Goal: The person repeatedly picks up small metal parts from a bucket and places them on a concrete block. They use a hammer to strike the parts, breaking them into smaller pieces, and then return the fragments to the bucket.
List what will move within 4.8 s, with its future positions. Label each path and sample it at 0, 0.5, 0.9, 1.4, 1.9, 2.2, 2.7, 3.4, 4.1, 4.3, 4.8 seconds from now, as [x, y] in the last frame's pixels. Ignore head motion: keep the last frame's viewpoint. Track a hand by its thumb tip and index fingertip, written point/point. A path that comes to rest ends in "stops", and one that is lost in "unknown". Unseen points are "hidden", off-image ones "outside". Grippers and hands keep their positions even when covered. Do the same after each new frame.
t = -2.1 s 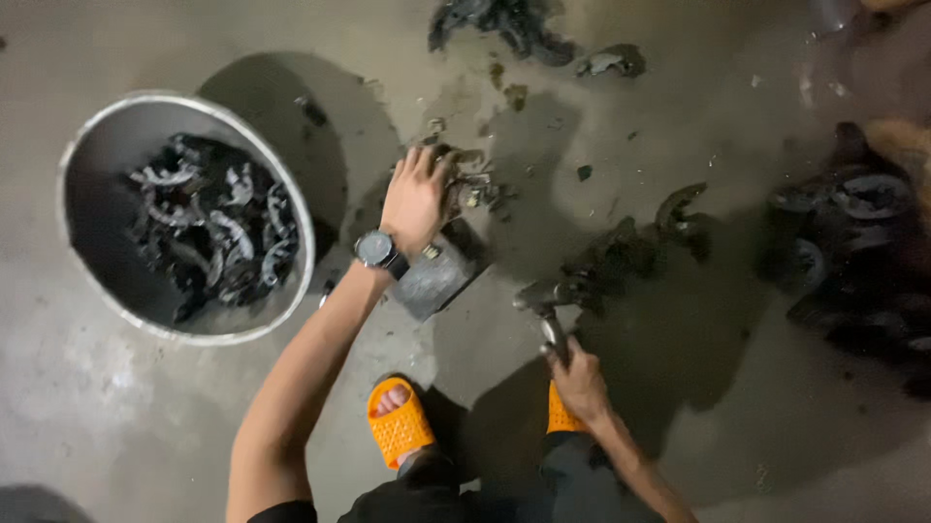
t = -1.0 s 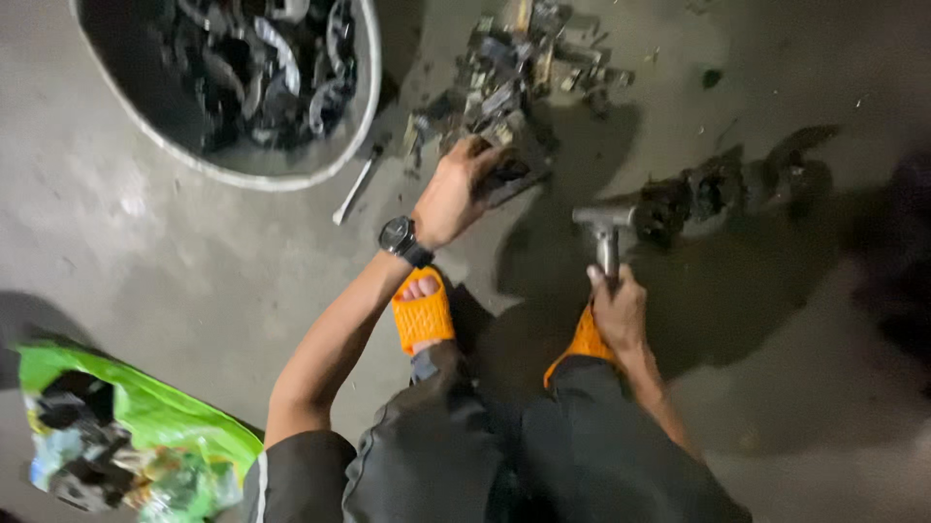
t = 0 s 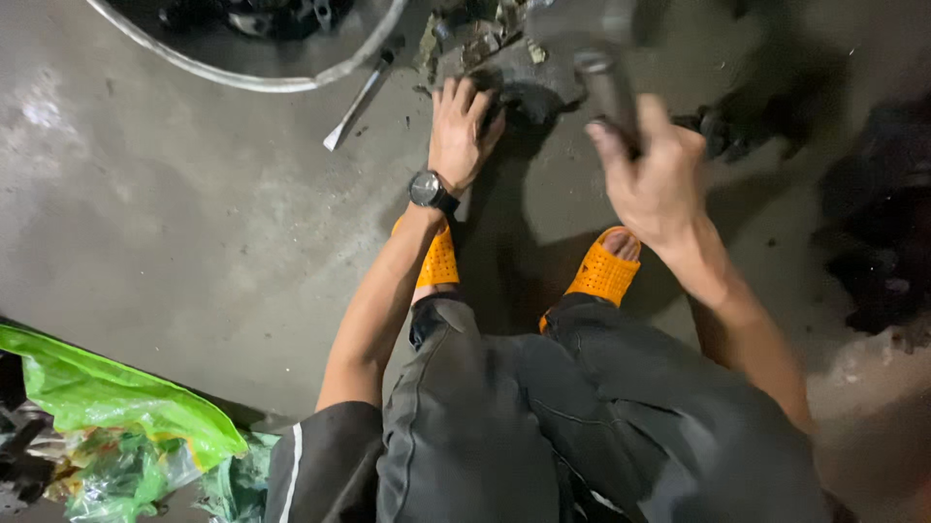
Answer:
metal hammer: [605, 80] [691, 93] [747, 75] [728, 112] [730, 164] [651, 81] [627, 118] [627, 198] [672, 181] [713, 141] [769, 78]
steel chisel: [358, 102] [358, 102] [358, 102] [358, 102] [358, 102] [358, 102] [358, 102] [358, 102] [358, 102] [358, 102] [362, 120]
dark curved clutch shoe: [521, 102] [523, 108] [524, 107] [518, 112] [519, 109] [513, 107] [516, 106] [565, 140] [516, 114] [515, 113] [531, 96]
left hand: [498, 117]/[490, 102] [501, 120]/[490, 114] [504, 119]/[491, 118] [510, 125]/[492, 130] [503, 125]/[485, 126] [500, 124]/[483, 123] [504, 130]/[481, 121] [568, 152]/[578, 113] [532, 120]/[510, 99] [512, 136]/[495, 113] [390, 120]/[366, 82]
right hand: [591, 136]/[625, 136] [646, 144]/[637, 135] [664, 136]/[672, 136] [600, 173]/[621, 180] [638, 173]/[666, 168] [614, 152]/[639, 160] [609, 169]/[610, 190] [615, 229]/[616, 248] [671, 224]/[678, 234] [701, 183]/[709, 199] [756, 115]/[783, 124]

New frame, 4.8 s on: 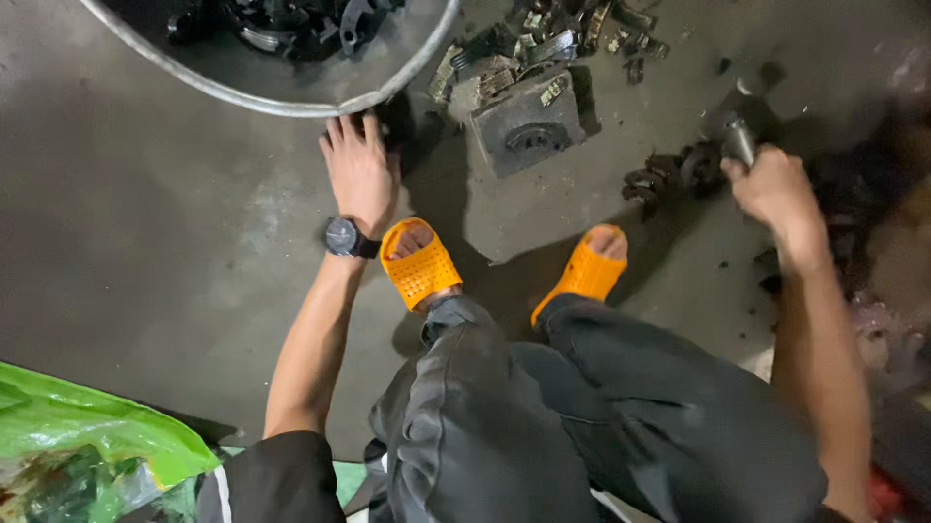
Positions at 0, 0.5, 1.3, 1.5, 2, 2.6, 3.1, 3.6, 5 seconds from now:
metal hammer: [738, 134] [727, 111] [732, 93] [724, 81] [659, 99] [587, 99] [652, 15] [676, 17] [697, 12]
steel chisel: [371, 152] [378, 180] [518, 129] [516, 126] [515, 131] [518, 123] [511, 113] [534, 116] [516, 114]
left hand: [394, 147]/[373, 108] [382, 190]/[378, 197] [527, 136]/[526, 116] [523, 134]/[525, 115] [515, 138]/[523, 118] [508, 146]/[514, 139] [494, 142]/[513, 111] [524, 138]/[539, 101] [502, 124]/[525, 96]
right hand: [725, 164]/[746, 174] [712, 148]/[739, 147] [726, 121]/[734, 102] [713, 114]/[714, 84] [660, 136]/[664, 111] [610, 132]/[596, 93] [655, 66]/[669, 53] [657, 53]/[672, 71] [693, 58]/[721, 5]

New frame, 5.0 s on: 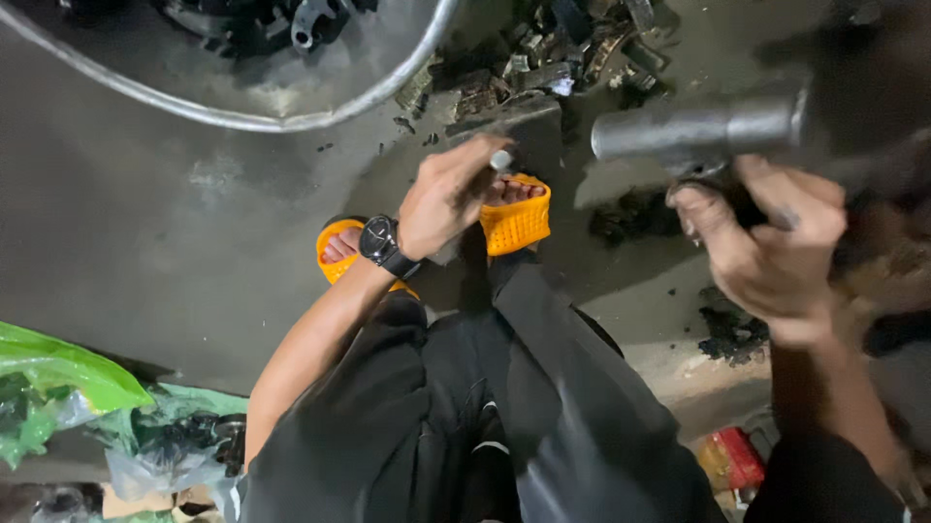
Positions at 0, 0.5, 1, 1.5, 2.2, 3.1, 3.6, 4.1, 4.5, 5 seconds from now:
metal hammer: [704, 153] [659, 145] [521, 186] [517, 351] [618, 279] [550, 256] [567, 247] [597, 252] [574, 229] [555, 200]
steel chisel: [499, 163] [489, 167] [404, 131] [368, 131] stops
dark curved clutch shoe: hidden hidden hidden [514, 175] outside hidden hidden hidden hidden hidden
grey curved clutch shoe: hidden hidden hidden hidden outside outside outside [512, 221] [515, 160] [512, 169]
left hand: [481, 173]/[512, 152] [480, 174]/[494, 157] [390, 153]/[388, 140] [495, 172]/[504, 136] [297, 7]/outside outside outside [534, 226]/[530, 206] [493, 189]/[503, 173] [516, 199]/[513, 180]
right hand: [686, 191]/[727, 165] [623, 195]/[651, 187] [517, 219]/[530, 234] [506, 360]/[511, 356] [603, 293]/[602, 287] [550, 275]/[542, 254] [560, 271]/[556, 256] [588, 269]/[591, 254] [560, 264]/[565, 268] [550, 236]/[565, 233]

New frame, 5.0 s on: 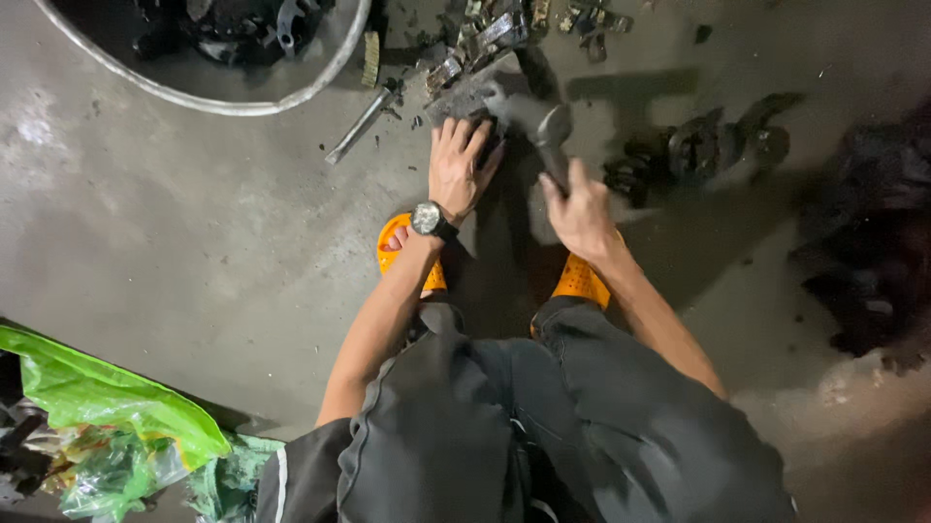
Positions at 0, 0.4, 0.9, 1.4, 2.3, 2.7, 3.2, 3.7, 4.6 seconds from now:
metal hammer: [544, 142] [538, 131] [545, 112] [590, 178] [595, 115] [554, 90] [594, 77] [719, 66] [604, 213]
grey curved clutch shoe: [489, 116] [489, 112] [500, 114] [492, 122] [501, 114] [504, 113] [501, 115] [496, 113] outside
left hand: [503, 147]/[493, 128] [507, 145]/[496, 126] [506, 146]/[495, 127] [458, 117]/[461, 147] [487, 121]/[471, 97] [486, 120]/[477, 108] [480, 118]/[468, 107] [481, 128]/[461, 127] [208, 17]/[189, 29]
right hand: [549, 179]/[567, 177] [547, 166]/[562, 168] [546, 158]/[565, 149] [586, 217]/[592, 231] [593, 175]/[609, 173] [566, 145]/[584, 144] [581, 147]/[612, 147] [623, 140]/[633, 142] [597, 248]/[597, 253]

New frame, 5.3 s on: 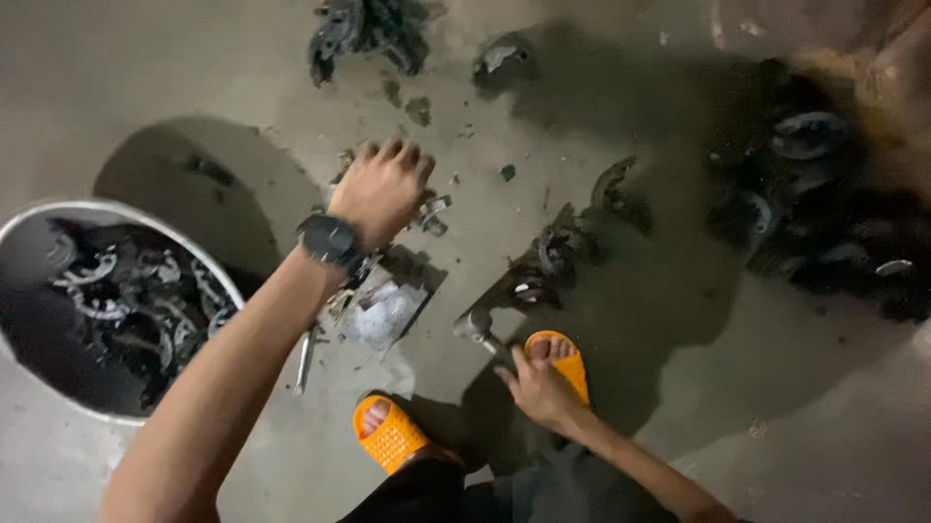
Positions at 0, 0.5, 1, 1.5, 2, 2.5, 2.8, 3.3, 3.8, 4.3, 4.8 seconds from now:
metal hammer: [487, 340] [502, 330] [416, 279] [449, 310] [477, 308] [428, 310] [475, 315] [482, 340] [441, 315] [401, 318] [380, 310]
notched curved clutch shoe: [500, 60] [487, 93] [349, 371] [383, 316] [379, 319] [379, 320] [380, 317] [374, 318] [372, 344] [381, 315] [396, 316]
left hand: [431, 188]/[425, 163] [480, 105]/[468, 91] [356, 372]/[346, 355] [405, 333]/[381, 322] [400, 331]/[386, 321] [403, 330]/[386, 322] [404, 331]/[387, 324] [399, 334]/[386, 325] [383, 341]/[382, 335] [375, 328]/[363, 317] [389, 320]/[377, 318]
right hand: [498, 373]/[512, 354] [506, 366]/[518, 355] [435, 324]/[456, 317] [461, 343]/[481, 345] [497, 324]/[486, 314] [456, 334]/[470, 332] [431, 363]/[450, 354] [420, 371]/[422, 336] [451, 350]/[470, 363] [428, 361]/[443, 357] [404, 347]/[428, 338]

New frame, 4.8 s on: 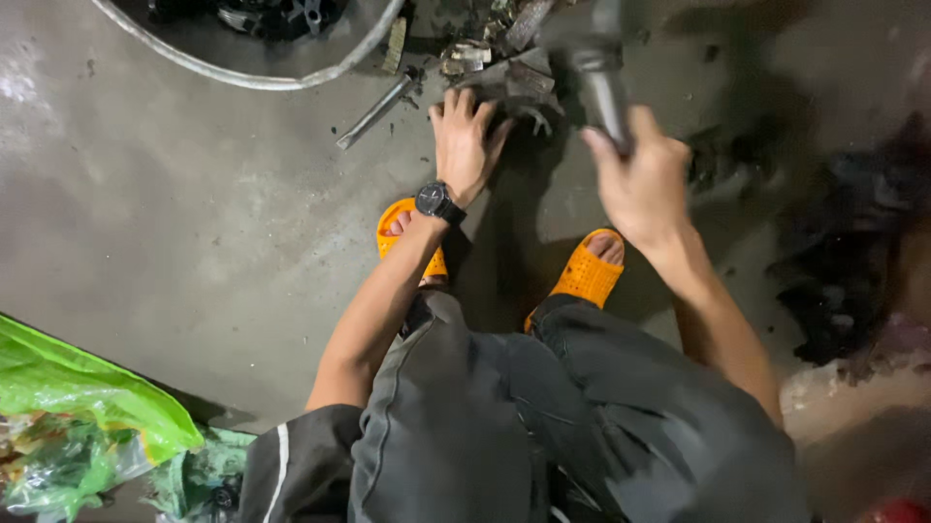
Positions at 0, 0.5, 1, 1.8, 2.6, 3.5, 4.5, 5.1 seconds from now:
metal hammer: [596, 76] [638, 160] [637, 202] [595, 190] [583, 218] [593, 135] [554, 99] [676, 117]
notched curved clutch shoe: [524, 115] [473, 157] outside hidden hidden hidden hidden hidden
black curved clutch shoe: hidden hidden hidden hidden outside [501, 112] [504, 117] [510, 127]
left hand: [506, 117]/[494, 106] [472, 172]/[473, 149] [104, 5]/[50, 7] outside outside [483, 118]/[475, 110] [493, 134]/[485, 127] [497, 136]/[485, 132]
right hand: [592, 133]/[620, 139] [620, 198]/[619, 224] [614, 238]/[620, 253] [591, 230]/[581, 233] [572, 237]/[583, 234] [587, 186]/[595, 197] [558, 164]/[581, 163] [618, 178]/[633, 176]

